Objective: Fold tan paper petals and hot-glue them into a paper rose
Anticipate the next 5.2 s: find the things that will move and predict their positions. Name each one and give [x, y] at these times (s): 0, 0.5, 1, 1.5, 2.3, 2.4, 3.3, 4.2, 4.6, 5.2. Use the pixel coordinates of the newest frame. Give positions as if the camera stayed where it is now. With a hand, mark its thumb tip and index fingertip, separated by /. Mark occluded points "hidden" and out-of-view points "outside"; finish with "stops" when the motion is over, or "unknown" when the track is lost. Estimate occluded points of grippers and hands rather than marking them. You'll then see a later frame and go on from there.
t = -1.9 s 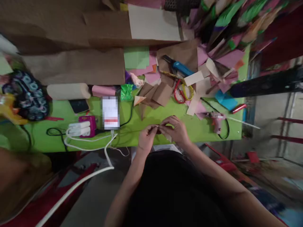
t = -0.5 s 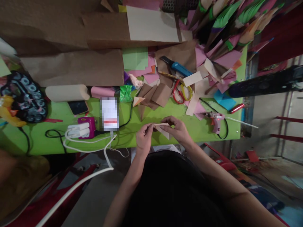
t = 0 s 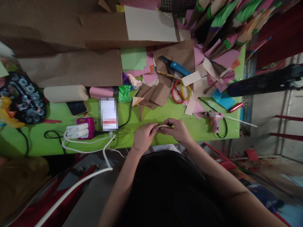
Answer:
folded tan paper petal: [162, 127] [160, 131] [159, 131] [161, 133] [161, 125] [161, 126] [158, 119] [160, 120] stops
left hand: [157, 128]/[159, 127] [154, 128]/[156, 129] [154, 130]/[156, 130] [155, 131]/[156, 134] [154, 128]/[156, 129] [154, 128]/[156, 131] [152, 122]/[153, 130] [156, 124]/[156, 132] [155, 123]/[155, 131] [152, 121]/[153, 126]
right hand: [159, 128]/[162, 129] [161, 126]/[161, 128] [160, 127]/[162, 129] [159, 130]/[161, 131] [157, 127]/[161, 128] [157, 128]/[161, 129] [155, 128]/[158, 128] [156, 127]/[156, 130] stops

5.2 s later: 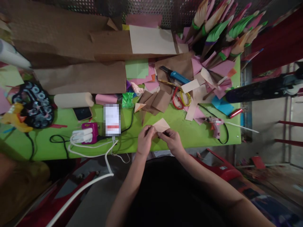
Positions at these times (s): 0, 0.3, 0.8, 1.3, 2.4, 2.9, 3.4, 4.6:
left hand: [154, 126]/[155, 131] [154, 126]/[154, 131] [155, 132]/[154, 138] [153, 130]/[153, 133] [154, 132]/[155, 133] [152, 130]/[154, 129] stops
right hand: [157, 133]/[158, 135] [156, 134]/[159, 138] [157, 132]/[161, 136] [158, 132]/[161, 131] [161, 126]/[160, 126] [162, 127]/[162, 129] [160, 129]/[160, 130] [159, 130]/[160, 131]

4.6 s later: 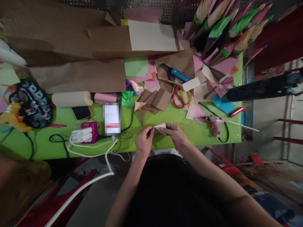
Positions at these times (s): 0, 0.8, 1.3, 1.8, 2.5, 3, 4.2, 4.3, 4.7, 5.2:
folded tan paper petal: [160, 128] [160, 130] [161, 129] [162, 128] [160, 127] [155, 130] [159, 134] stops
right hand: [159, 129]/[160, 130] [157, 131]/[160, 133] [158, 131]/[159, 131] [159, 129]/[159, 129] [158, 129]/[163, 124] [165, 125]/[164, 122] [164, 124]/[163, 128] [162, 126]/[163, 130] [163, 127]/[163, 131] [161, 131]/[160, 124]

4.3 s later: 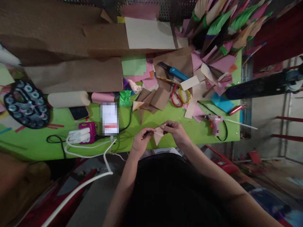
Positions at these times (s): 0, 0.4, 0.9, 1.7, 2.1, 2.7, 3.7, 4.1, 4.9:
left hand: [153, 132]/[155, 132] [155, 133]/[156, 133] [154, 132]/[156, 130] [154, 130]/[154, 131] [157, 131]/[156, 132] [156, 129]/[155, 131] [155, 130]/[152, 131] [158, 133]/[156, 134] [160, 135]/[160, 135]
right hand: [160, 126]/[162, 129] [161, 126]/[162, 130] [160, 130]/[159, 123] [160, 129]/[161, 126] [158, 131]/[160, 131] [158, 130]/[160, 132] [159, 133]/[163, 133] [161, 134]/[164, 135] [160, 133]/[162, 132]

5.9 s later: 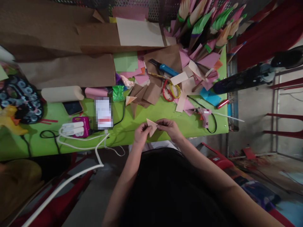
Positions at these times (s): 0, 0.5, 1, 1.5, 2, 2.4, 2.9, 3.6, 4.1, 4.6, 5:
left hand: [152, 126]/[151, 127] [152, 126]/[154, 127] [156, 127]/[155, 127] [154, 126]/[154, 127] [155, 127]/[154, 131] [153, 128]/[154, 131] [153, 129]/[153, 134] [146, 125]/[147, 127] [151, 135]/[153, 124] [151, 135]/[154, 123] [153, 133]/[156, 122]
right hand: [156, 127]/[155, 125] [158, 127]/[156, 126] [158, 126]/[156, 125] [159, 125]/[157, 123] [157, 125]/[159, 128] [156, 127]/[158, 128] [155, 127]/[156, 128] [154, 125]/[154, 122] [158, 124]/[157, 124] [162, 133]/[155, 126] [161, 133]/[155, 125]

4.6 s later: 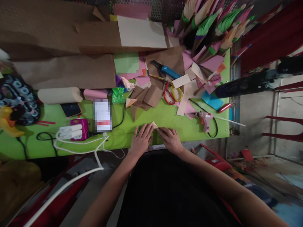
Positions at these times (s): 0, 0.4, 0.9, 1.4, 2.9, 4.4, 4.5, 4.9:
folded tan paper petal: [154, 126] [153, 125] [155, 126] [153, 125] [154, 132] [153, 134] [154, 133] [150, 129]
left hand: [151, 138]/[154, 126] [153, 136]/[156, 125] [154, 136]/[157, 125] [150, 136]/[154, 126] [152, 131]/[151, 132] [153, 134]/[151, 134] [153, 134]/[151, 135] [150, 129]/[148, 130]
right hand: [162, 137]/[155, 129] [161, 136]/[156, 128] [160, 136]/[155, 127] [160, 134]/[155, 127] [157, 134]/[157, 135] [154, 132]/[154, 133] [153, 131]/[154, 132] [152, 129]/[153, 132]

